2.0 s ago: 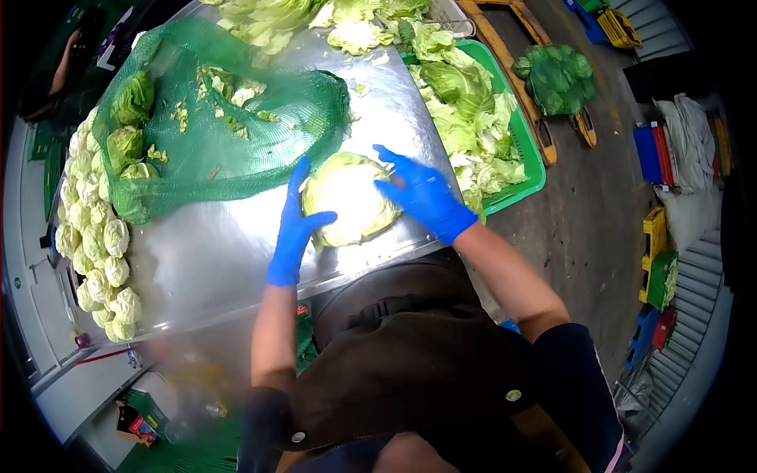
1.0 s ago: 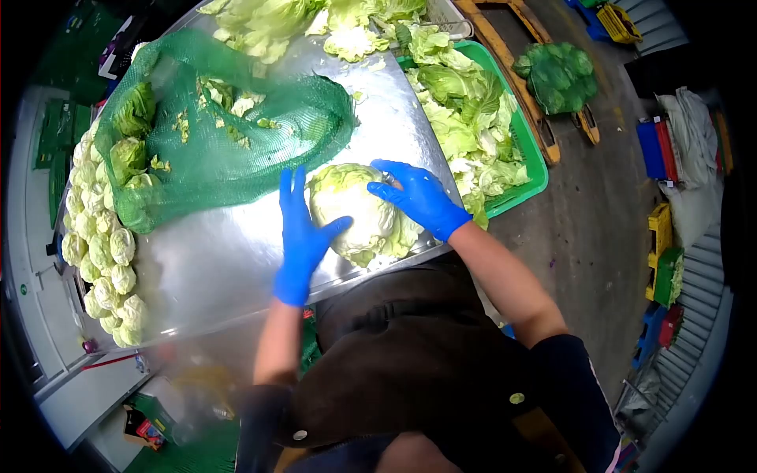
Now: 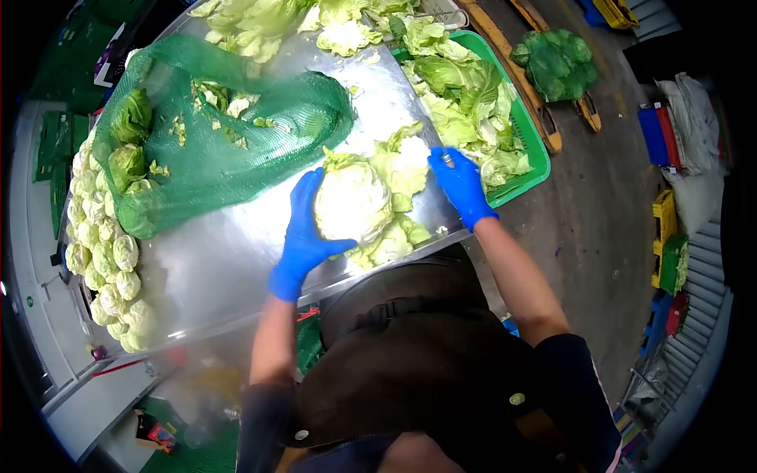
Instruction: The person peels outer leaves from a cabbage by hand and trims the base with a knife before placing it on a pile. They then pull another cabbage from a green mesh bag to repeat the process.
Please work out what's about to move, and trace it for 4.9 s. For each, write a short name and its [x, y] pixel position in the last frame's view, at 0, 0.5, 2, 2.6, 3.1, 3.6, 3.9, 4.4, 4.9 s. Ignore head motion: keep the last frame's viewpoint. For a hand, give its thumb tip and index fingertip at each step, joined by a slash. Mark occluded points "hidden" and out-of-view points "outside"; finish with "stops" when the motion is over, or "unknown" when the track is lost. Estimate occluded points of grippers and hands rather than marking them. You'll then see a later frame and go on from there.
pale green cabbage: [352, 203] [360, 171] [362, 183] [365, 199] [374, 165] [385, 174] [362, 189] [374, 186] [377, 198]
small knife: [446, 158] [361, 160] [386, 140] [375, 168] [371, 154] [399, 114] [439, 146] [424, 174] [364, 113]
left hand: [356, 242]/[319, 172] [388, 198]/[315, 151] [387, 204]/[323, 163] [380, 230]/[320, 178] [402, 183]/[328, 129] [401, 198]/[341, 140] [375, 220]/[313, 177] [387, 208]/[337, 156] [391, 227]/[337, 172]
right hand: [424, 157]/[432, 144] [376, 184]/[383, 142] [380, 146]/[385, 146] [381, 198]/[381, 161] [396, 177]/[407, 129] [406, 135]/[424, 141] [434, 152]/[447, 144] [435, 183]/[412, 175] [368, 125]/[374, 119]

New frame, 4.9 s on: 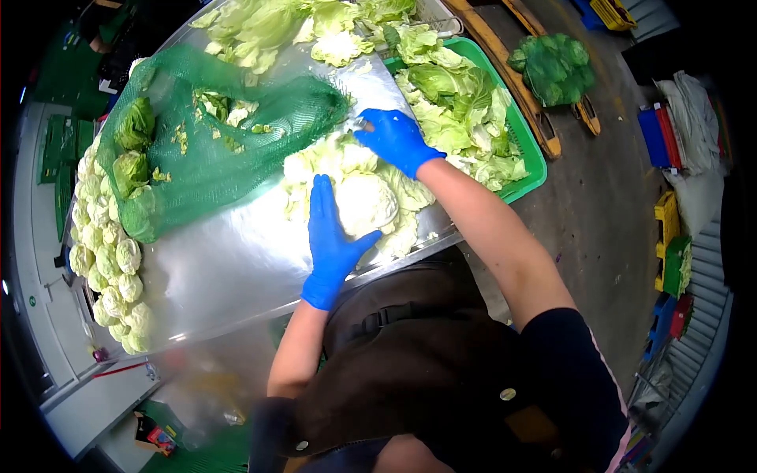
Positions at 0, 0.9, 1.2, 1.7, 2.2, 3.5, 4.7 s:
pale green cabbage: [364, 203] [364, 211] [355, 237] [357, 223] [323, 242] [378, 170] [342, 190]
small knife: [352, 122] [361, 137] [364, 140] [360, 170] [338, 173] [390, 121] [430, 150]
loose cabbage leaves: [349, 168] [349, 168] [349, 168] [349, 168] [355, 192] [443, 136] [462, 163]
left hand: [379, 231]/[326, 179] [378, 226]/[330, 182] [363, 264]/[317, 219] [377, 238]/[327, 195] [320, 253]/[290, 212] [395, 197]/[341, 145] [358, 212]/[305, 197]
right hand: [356, 133]/[363, 127] [359, 153]/[367, 150] [368, 161]/[377, 156] [360, 201]/[368, 161] [346, 200]/[361, 177] [399, 152]/[413, 119] [418, 152]/[437, 129]

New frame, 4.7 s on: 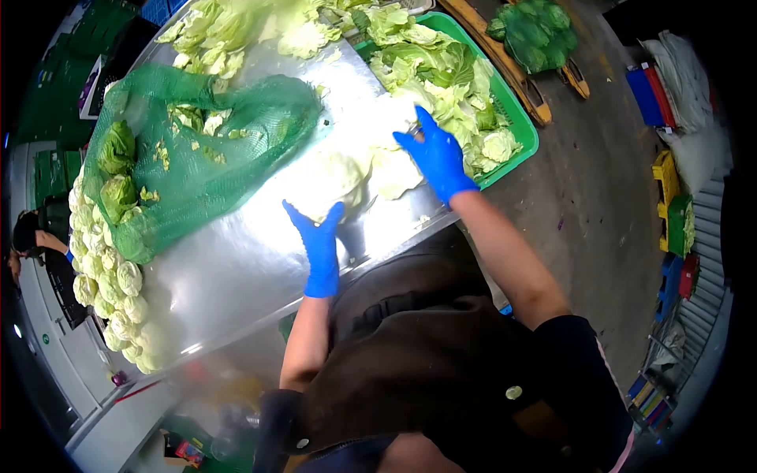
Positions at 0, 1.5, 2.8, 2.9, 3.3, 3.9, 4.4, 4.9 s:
pale green cabbage: [323, 184] [360, 156] [358, 201] [355, 208] [357, 204] [350, 214] [335, 225] [318, 220]
small knife: [409, 131] [347, 116] [326, 114] [337, 93] [338, 117] [374, 158] [387, 144] [323, 189]
left hand: [341, 205]/[287, 197] [387, 175]/[335, 139] [375, 214]/[306, 177] [370, 217]/[299, 182] [374, 218]/[305, 174] [358, 219]/[310, 183] [309, 230]/[305, 199] [295, 212]/[311, 190]
right hand: [396, 136]/[414, 109] [374, 133]/[377, 128] [323, 126]/[320, 101] [349, 120]/[352, 95] [342, 129]/[349, 128] [365, 176]/[368, 165] [388, 153]/[392, 145] [351, 206]/[334, 184]

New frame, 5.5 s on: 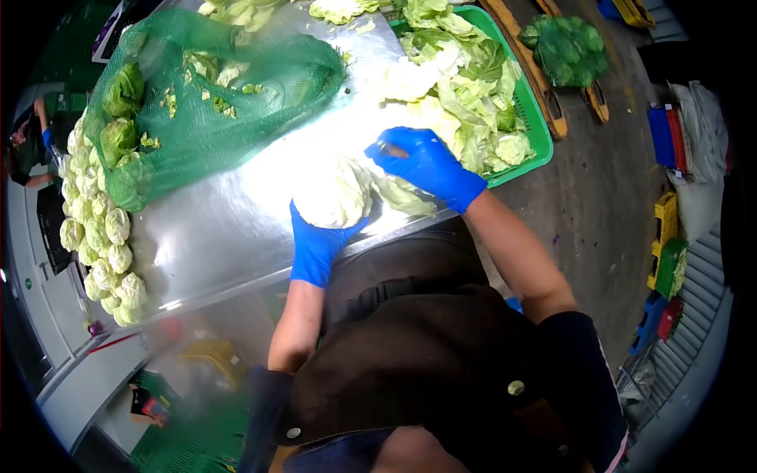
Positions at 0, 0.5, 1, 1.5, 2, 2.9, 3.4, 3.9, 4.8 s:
pale green cabbage: [331, 192] [345, 170] [355, 149] [358, 149] [349, 185] [352, 164] [355, 172] [359, 186] [334, 178]
small knife: [381, 147] [345, 120] [360, 136] [360, 125] [400, 97] [327, 182] [352, 94] [358, 151] [364, 153]
left hand: [336, 192]/[343, 173] [326, 209]/[315, 196] [384, 170]/[324, 121] [386, 168]/[325, 123] [368, 200]/[321, 159] [375, 190]/[315, 133] [370, 198]/[318, 134] [380, 212]/[338, 153] [347, 196]/[309, 153]
right hand: [379, 163]/[375, 149] [366, 163]/[359, 131] [384, 165]/[387, 123] [379, 140]/[385, 116] [411, 125]/[424, 110] [365, 183]/[347, 158] [350, 126]/[352, 129] [359, 162]/[367, 152] [361, 170]/[362, 149]

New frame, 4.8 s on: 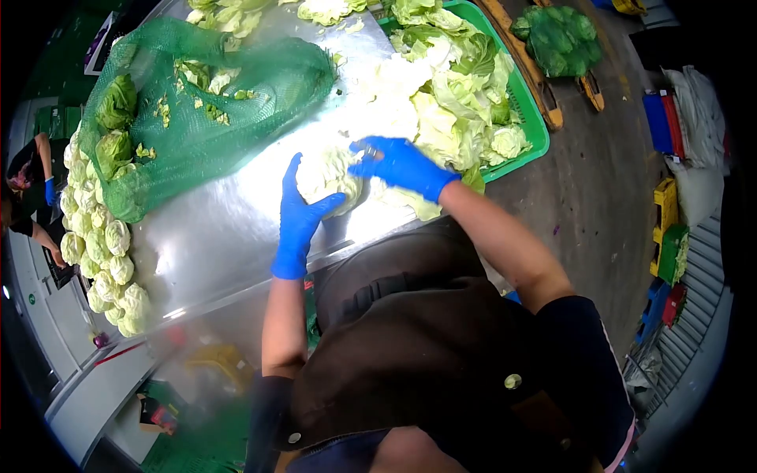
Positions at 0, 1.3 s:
pale green cabbage: [329, 180] [333, 225]
small knife: [358, 154] [334, 188]
left hand: [343, 198]/[303, 157] [321, 230]/[319, 194]
right hand: [355, 171]/[356, 149] [332, 217]/[323, 181]

